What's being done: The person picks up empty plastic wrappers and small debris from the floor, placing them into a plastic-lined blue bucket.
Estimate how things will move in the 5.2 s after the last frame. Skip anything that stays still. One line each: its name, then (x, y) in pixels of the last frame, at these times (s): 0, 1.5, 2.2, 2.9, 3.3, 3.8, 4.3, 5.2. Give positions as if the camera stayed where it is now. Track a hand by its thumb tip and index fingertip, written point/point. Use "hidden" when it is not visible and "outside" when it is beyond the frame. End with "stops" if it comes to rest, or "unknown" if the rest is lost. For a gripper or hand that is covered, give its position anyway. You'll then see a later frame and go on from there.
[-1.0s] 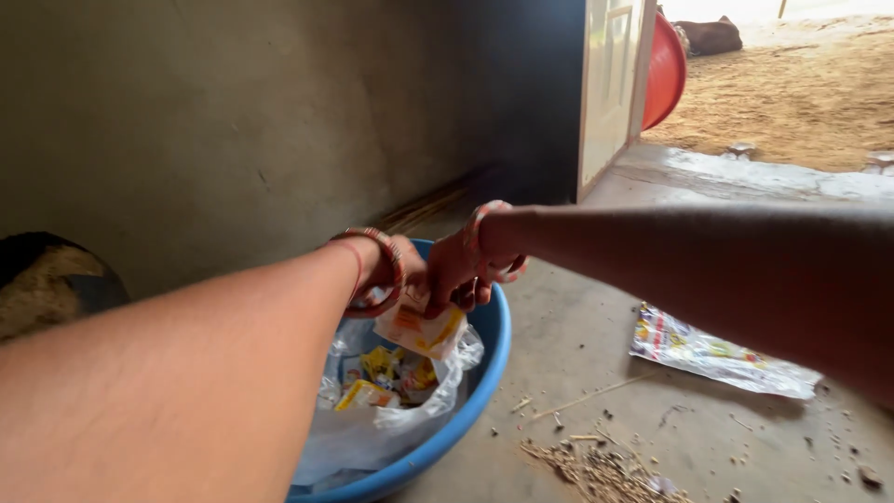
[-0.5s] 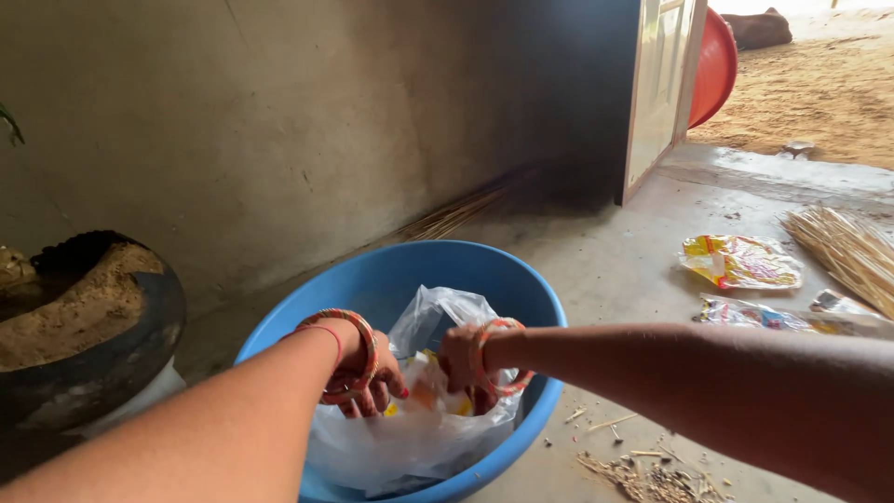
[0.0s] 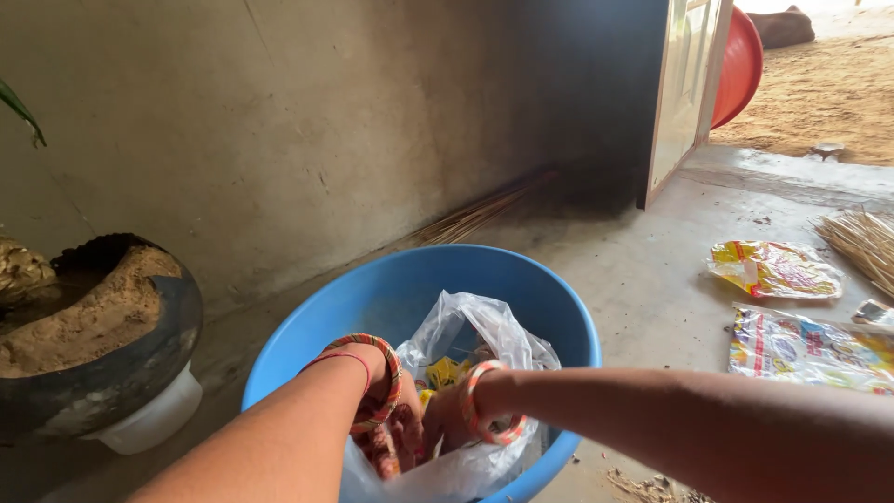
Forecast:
translucent white plastic bag: (458, 398) (452, 396) (455, 418) (443, 420) (450, 419) (452, 398) (449, 396) (462, 409)
white and yellow wrapper: (425, 404) hidden hidden hidden hidden hidden hidden (454, 414)
left hand: (409, 419)/(392, 423) (405, 371)/(392, 358) (457, 377)/(440, 388) (404, 430)/(392, 418) (401, 479)/(392, 455) (383, 425)/(402, 409) (368, 408)/(379, 399) (389, 450)/(378, 431)
right hand: (444, 457)/(425, 459) (482, 305)/(505, 286) (469, 377)/(474, 381) (479, 403)/(481, 386) (479, 429)/(480, 398) (431, 412)/(423, 393) (437, 381)/(431, 365) (435, 350)/(397, 309)

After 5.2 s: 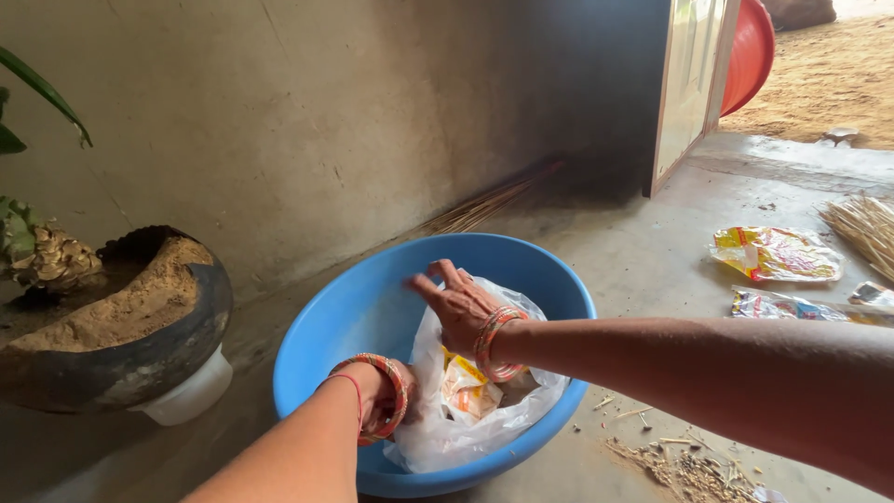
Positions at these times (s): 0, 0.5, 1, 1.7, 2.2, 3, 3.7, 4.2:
translucent white plastic bag: (475, 388) (480, 395) (462, 393) (469, 390) (471, 386) (450, 371) (453, 369) (441, 361)
left hand: (407, 422)/(397, 406) (409, 422)/(388, 405) (429, 361)/(394, 334) (407, 385)/(391, 340) (409, 395)/(385, 366) (519, 394)/(510, 402) (513, 375)/(487, 384) (481, 353)/(477, 339)
right hand: (449, 331)/(413, 292) (448, 333)/(462, 330) (445, 331)/(442, 291) (494, 296)/(501, 295) (509, 306)/(521, 312) (519, 325)/(532, 328) (536, 335)/(498, 307) (523, 334)/(538, 336)

